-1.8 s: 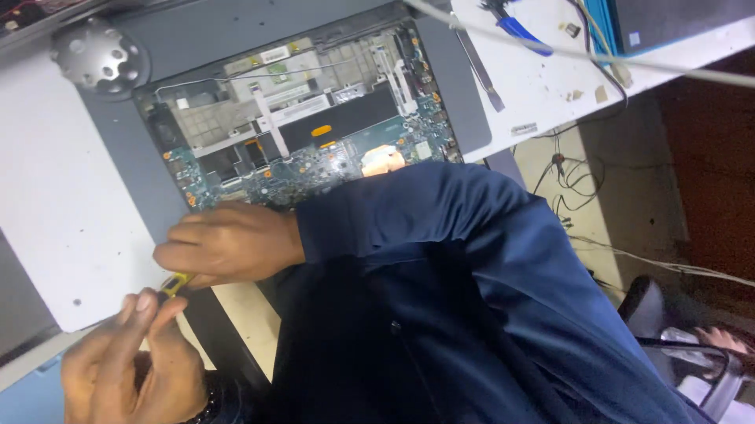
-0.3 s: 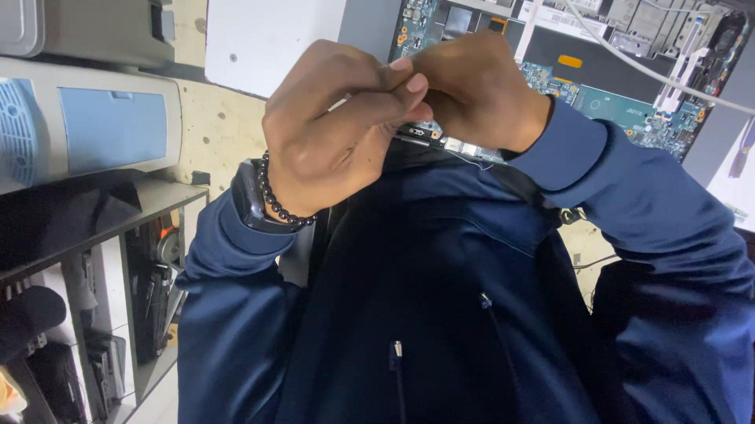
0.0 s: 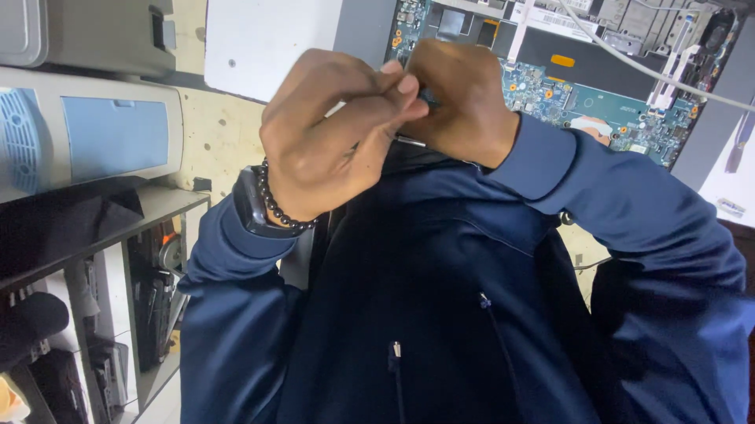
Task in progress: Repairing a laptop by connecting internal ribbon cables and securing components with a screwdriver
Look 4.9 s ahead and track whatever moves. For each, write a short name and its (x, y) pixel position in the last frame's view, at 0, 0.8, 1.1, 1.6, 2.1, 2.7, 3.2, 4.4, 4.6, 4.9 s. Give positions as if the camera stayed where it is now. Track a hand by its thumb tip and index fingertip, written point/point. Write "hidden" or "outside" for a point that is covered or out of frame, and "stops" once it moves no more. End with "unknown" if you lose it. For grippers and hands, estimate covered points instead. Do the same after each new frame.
left hand: (415, 91)/(402, 100) (440, 75)/(435, 80) (414, 59)/(410, 69) (430, 62)/(421, 69) (406, 67)/(383, 74) (388, 72)/(359, 92) (409, 80)/(383, 90) (428, 74)/(410, 78) (425, 81)/(406, 81) (421, 85)/(414, 93)
right hand: (388, 83)/(426, 94) (396, 65)/(432, 88) (377, 106)/(388, 95) (395, 62)/(407, 74) (359, 99)/(400, 82) (368, 83)/(377, 87) (392, 84)/(393, 104) (400, 99)/(382, 93) (390, 87)/(399, 98) (380, 100)/(386, 84)

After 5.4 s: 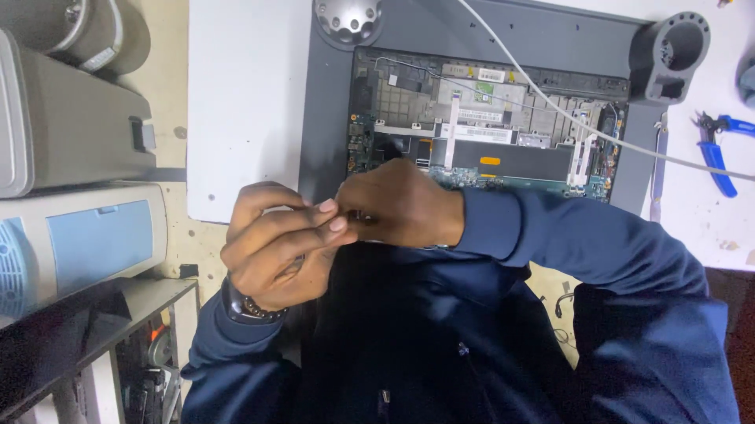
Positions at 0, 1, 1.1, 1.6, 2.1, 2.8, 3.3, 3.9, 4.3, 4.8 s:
yellow and black screwdriver: hidden hidden hidden hidden hidden hidden hidden hidden (489, 270) (611, 270)
left hand: (352, 224)/(343, 228) (355, 205)/(355, 205) (357, 202)/(351, 205) (350, 212)/(360, 217) (343, 235)/(340, 238) (348, 231)/(344, 240) (354, 232)/(348, 237) (354, 238)/(352, 222) (345, 238)/(336, 213) (359, 240)/(349, 235)
right hand: (341, 222)/(346, 221) (351, 210)/(339, 186) (373, 201)/(379, 211) (358, 202)/(366, 196) (358, 212)/(364, 197) (344, 224)/(367, 204) (350, 205)/(346, 214) (368, 197)/(366, 216) (476, 295)/(474, 263) (600, 281)/(590, 263)

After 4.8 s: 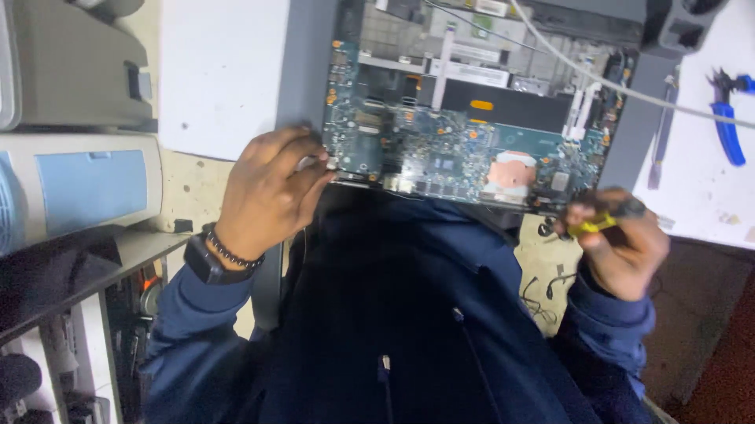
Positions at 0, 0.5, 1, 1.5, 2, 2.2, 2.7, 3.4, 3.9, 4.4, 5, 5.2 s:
yellow and black screwdriver: (597, 223) (560, 189) (549, 259) (462, 247) (459, 240) (469, 246) (467, 238) (456, 245) (476, 246) (496, 249) (510, 246) (516, 249)
thin white antenna wire: (439, 201) (439, 201) (438, 199) (428, 195) (441, 197) (448, 200) (449, 202) (442, 203) (456, 204) (459, 208) stops
left hand: (334, 173)/(324, 167) (395, 189)/(404, 182) (401, 190)/(403, 190) (407, 187)/(406, 191) (402, 190)/(405, 185) (400, 191)/(403, 186) (401, 194)/(406, 187) (417, 182)/(412, 187) (435, 201)/(440, 188) (438, 205)/(450, 200) (444, 206)/(461, 197) (452, 204)/(464, 197)
right hand: (585, 233)/(577, 216) (564, 204)/(557, 189) (529, 259)/(534, 246) (461, 228)/(457, 204) (455, 219)/(453, 198) (462, 226)/(462, 209) (460, 217)/(468, 203) (451, 216)/(456, 208) (476, 222)/(478, 200) (495, 210)/(491, 208) (507, 210)/(492, 202) (510, 209)/(495, 203)

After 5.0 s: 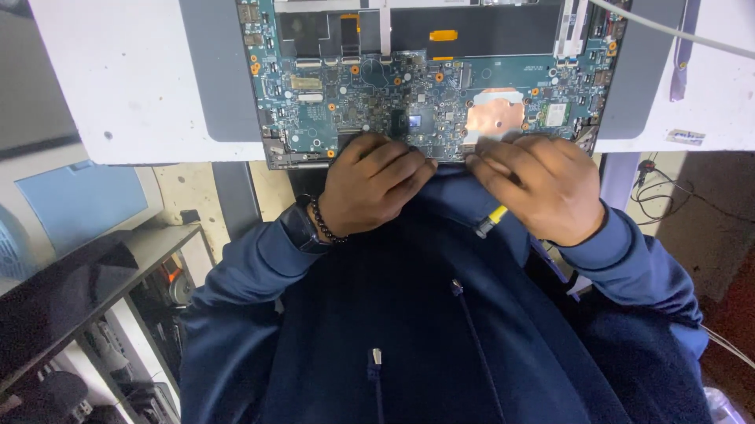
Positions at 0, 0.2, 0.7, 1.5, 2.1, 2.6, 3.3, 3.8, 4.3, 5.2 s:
yellow and black screwdriver: (498, 213) (505, 215) (516, 221) (583, 204) (593, 186) (590, 153) (599, 150) (614, 153) (628, 150) (610, 150)
thin white antenna wire: (453, 163) (455, 163) (470, 161) (531, 154) (540, 145) (539, 144) (544, 137) (545, 137) (524, 137) (515, 151)
left hand: (417, 176)/(437, 160) (424, 173)/(441, 159) (430, 162)/(446, 160) (501, 165)/(512, 151) (508, 157)/(521, 150) (520, 149)/(523, 147) (527, 139)/(525, 142) (532, 159)/(528, 143) (468, 137)/(473, 142) (536, 182)/(535, 177)
right hand: (490, 171)/(473, 162) (493, 171)/(476, 163) (506, 167)/(492, 159) (573, 150)/(583, 139) (580, 138)/(591, 120) (575, 107)/(573, 102) (602, 97)/(584, 105) (597, 125)/(591, 111) (634, 96)/(612, 101) (612, 97)/(592, 110)

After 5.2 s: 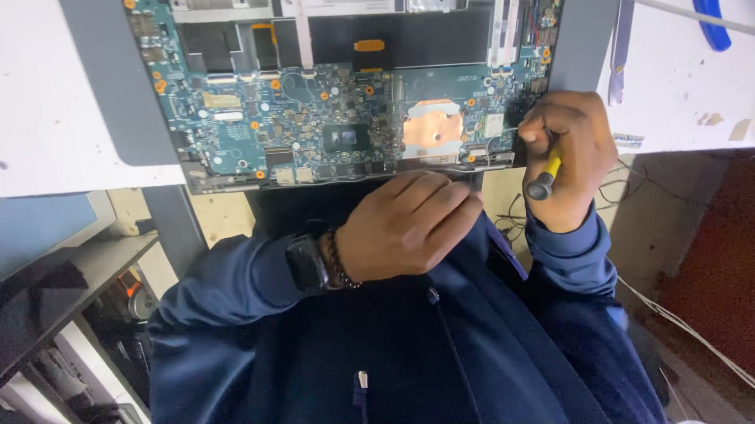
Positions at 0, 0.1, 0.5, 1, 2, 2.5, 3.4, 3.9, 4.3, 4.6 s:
yellow and black screwdriver: (552, 164) (552, 167) (538, 168) (620, 133) (570, 43) stops
thin white antenna wire: (454, 172) (487, 160) (493, 158) (344, 187) (335, 183) (339, 180) (356, 181) (329, 192) (302, 198) (319, 179)
left hand: (474, 207)/(473, 202) (467, 203)/(486, 190) (507, 176)/(516, 110) (438, 184)/(511, 163) (494, 161)/(499, 128) (484, 140)/(510, 105) (493, 119)/(494, 102) (470, 119)/(468, 124) (453, 127)/(447, 133) (472, 101)/(464, 114)
right hand: (548, 114)/(530, 127) (543, 120)/(526, 132) (505, 135)/(510, 125) (577, 97)/(611, 63) (477, 173)/(511, 156) (486, 160)/(532, 153) (509, 164)/(533, 165) (523, 147)/(552, 153) (503, 124)/(527, 131) (489, 123)/(514, 133)

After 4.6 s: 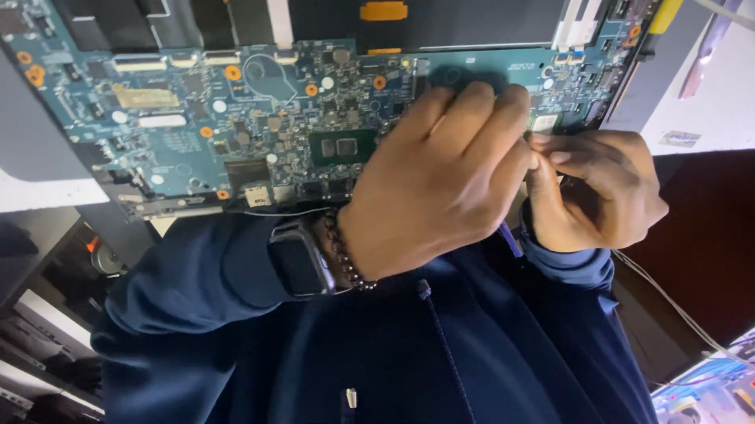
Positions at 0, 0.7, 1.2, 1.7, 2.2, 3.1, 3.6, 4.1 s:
thin white antenna wire: (301, 213) (310, 206) (297, 200) (298, 194) (304, 196) (520, 140) stops
left hand: (524, 132)/(505, 140) (535, 139)/(529, 132) (519, 151)/(533, 130) (522, 146)/(530, 142) (526, 147)/(532, 146) (531, 153)/(528, 153) (537, 157)/(529, 150) (530, 155)/(530, 149)
right hand: (531, 142)/(560, 157) (545, 142)/(584, 151) (571, 141)/(607, 155) (575, 139)/(618, 160) (562, 134)/(593, 154) (523, 136)/(534, 152) (523, 133)/(527, 148) (524, 134)/(534, 157)

